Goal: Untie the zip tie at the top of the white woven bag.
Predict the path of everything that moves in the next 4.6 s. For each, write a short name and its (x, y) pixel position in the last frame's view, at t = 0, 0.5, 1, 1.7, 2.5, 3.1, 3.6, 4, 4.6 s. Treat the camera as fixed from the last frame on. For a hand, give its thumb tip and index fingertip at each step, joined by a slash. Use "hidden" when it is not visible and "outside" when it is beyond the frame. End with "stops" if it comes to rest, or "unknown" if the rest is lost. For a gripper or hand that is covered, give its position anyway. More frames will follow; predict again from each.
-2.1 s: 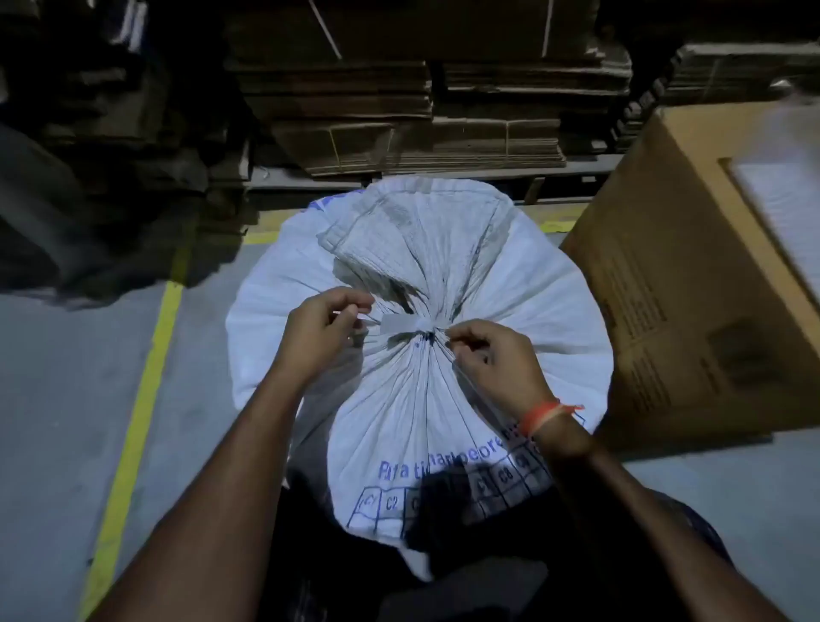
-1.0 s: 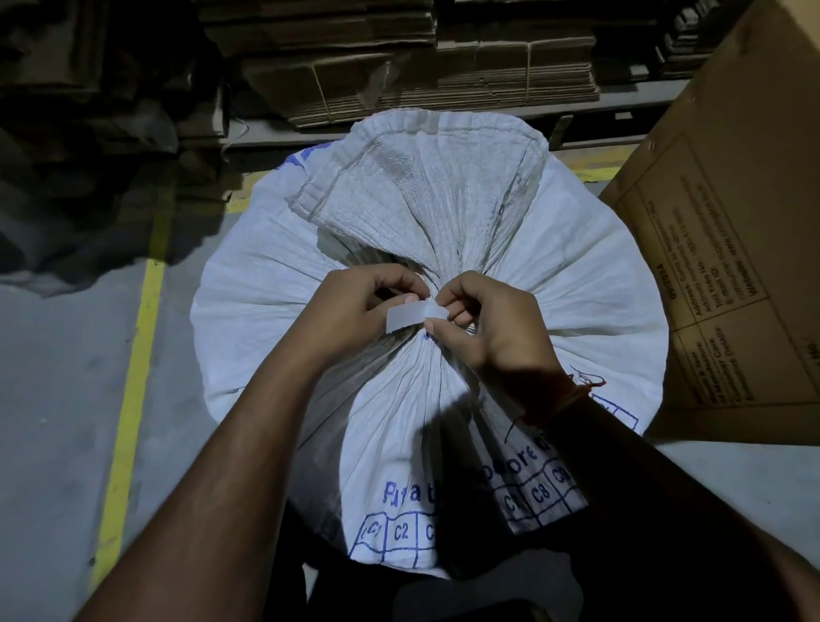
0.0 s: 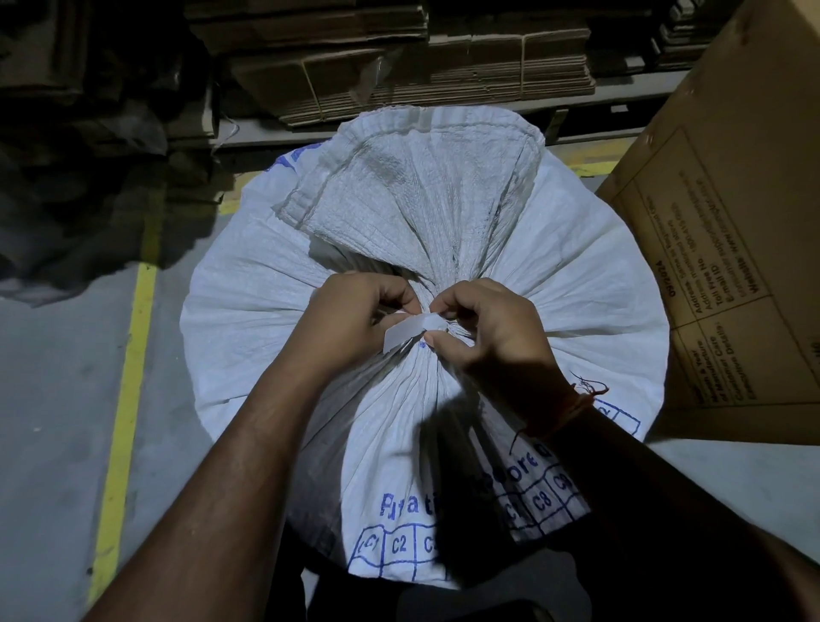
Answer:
right hand: (428, 333)/(433, 315) (429, 329)/(441, 318) (431, 331)/(441, 322) (429, 337)/(437, 326) (432, 340)/(440, 331) (434, 342)/(438, 331) (435, 340)/(439, 332) (433, 339)/(440, 332) (433, 337)/(451, 331)

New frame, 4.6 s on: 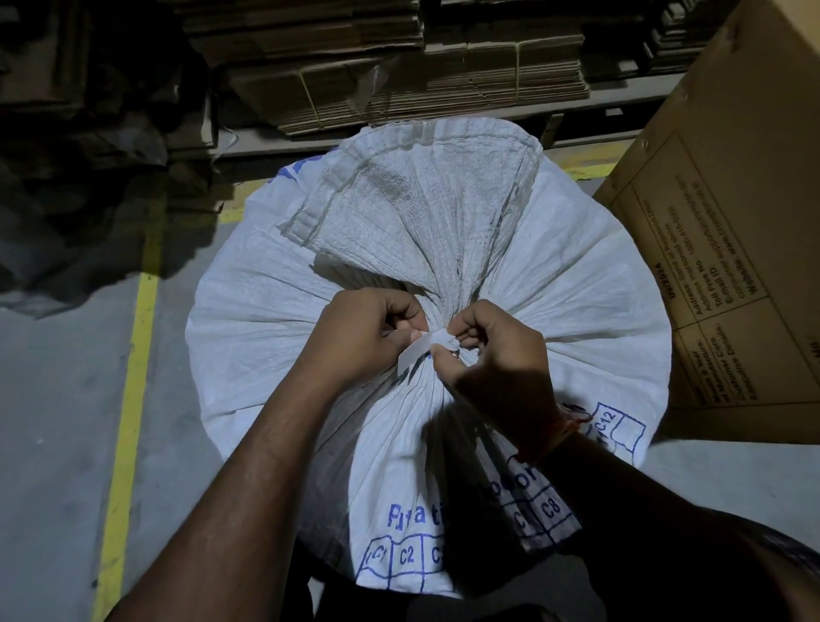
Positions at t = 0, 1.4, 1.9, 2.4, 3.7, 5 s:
left hand: (412, 334)/(420, 331) (414, 354)/(418, 348) (409, 348)/(414, 345) stops
right hand: (436, 344)/(454, 337) (437, 361)/(445, 350) stops

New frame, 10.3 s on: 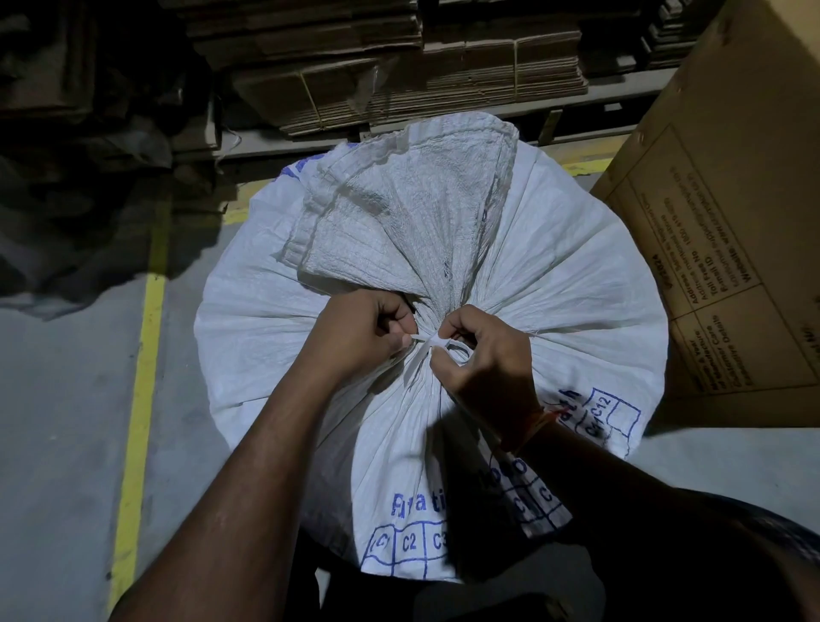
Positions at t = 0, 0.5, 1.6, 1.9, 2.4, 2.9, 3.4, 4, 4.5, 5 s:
left hand: (404, 343)/(408, 338) (400, 337)/(406, 332) (405, 341)/(409, 335) (406, 341)/(409, 337) (410, 341)/(414, 337) (408, 338)/(412, 336) (416, 339)/(419, 337) (408, 337)/(417, 336) (432, 339)/(423, 336) (417, 347)/(427, 339)
right hand: (437, 345)/(446, 340) (435, 344)/(445, 341) (438, 345)/(447, 339) (437, 344)/(446, 340) (434, 345)/(446, 339) (436, 346)/(448, 341) (436, 346)/(444, 340) (436, 345)/(445, 339) (434, 342)/(448, 336) (455, 356)/(464, 356)

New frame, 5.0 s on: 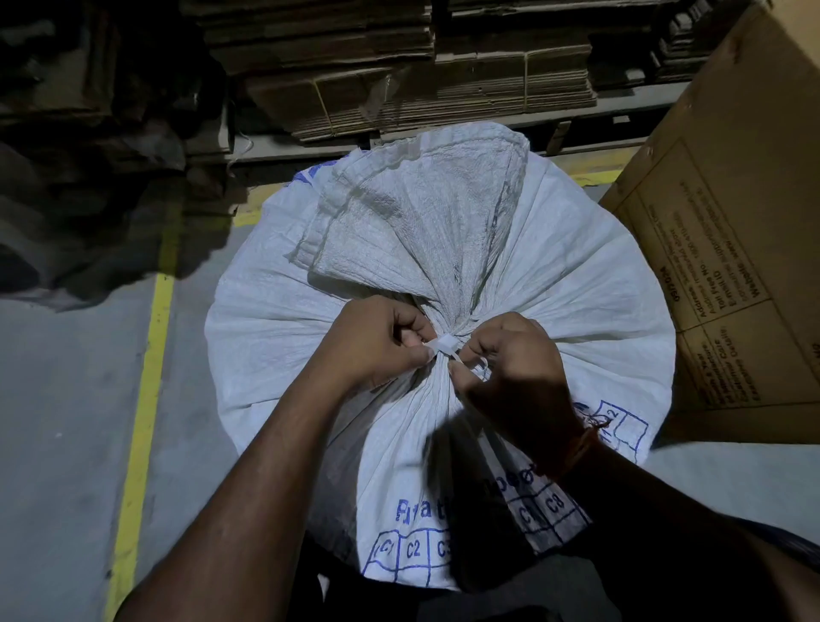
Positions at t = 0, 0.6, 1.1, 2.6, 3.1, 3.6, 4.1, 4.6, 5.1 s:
left hand: (425, 353)/(435, 346) (424, 352)/(431, 347) (428, 354)/(432, 350) (437, 353)/(430, 353) (429, 368)/(426, 366) stops
right hand: (463, 363)/(472, 364) (490, 385)/(490, 388) (477, 353)/(481, 351) (470, 360)/(474, 365) (465, 381)/(470, 381) (467, 373)/(473, 379) (483, 375)/(483, 378) (468, 369)/(474, 377) (463, 371)/(474, 382)

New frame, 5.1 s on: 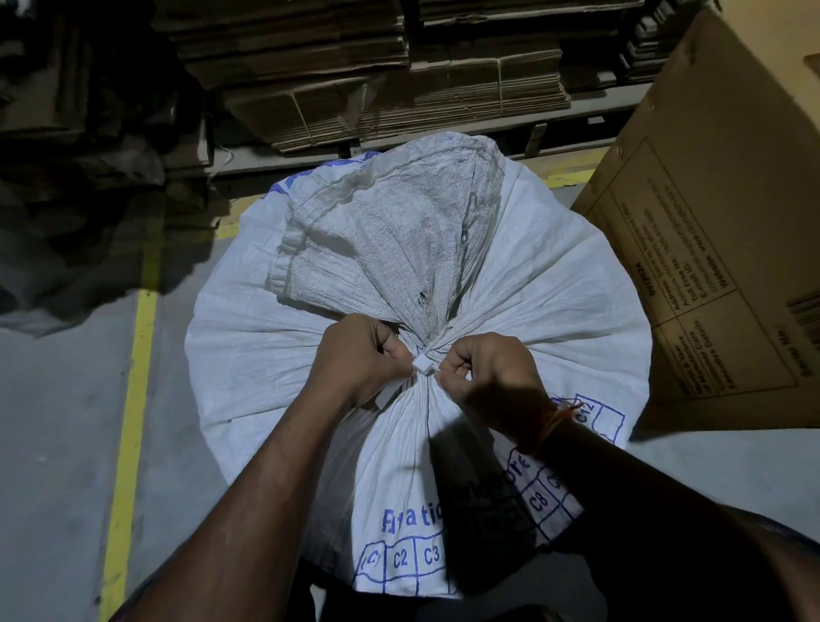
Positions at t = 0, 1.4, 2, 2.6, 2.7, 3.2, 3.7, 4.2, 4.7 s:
left hand: (405, 369)/(405, 371) (405, 369)/(407, 371) (407, 369)/(407, 372) (407, 369)/(406, 372) (408, 369)/(407, 370) (410, 370)/(411, 372) (412, 372)/(412, 372) (406, 373)/(411, 373) (422, 351)/(412, 369)
right hand: (445, 374)/(456, 385) (456, 374)/(463, 382) (472, 382)/(476, 391) (459, 373)/(465, 381) (455, 372)/(463, 380) (459, 375)/(476, 376) (472, 370)/(481, 373) (473, 374)/(482, 379) (443, 374)/(457, 376)

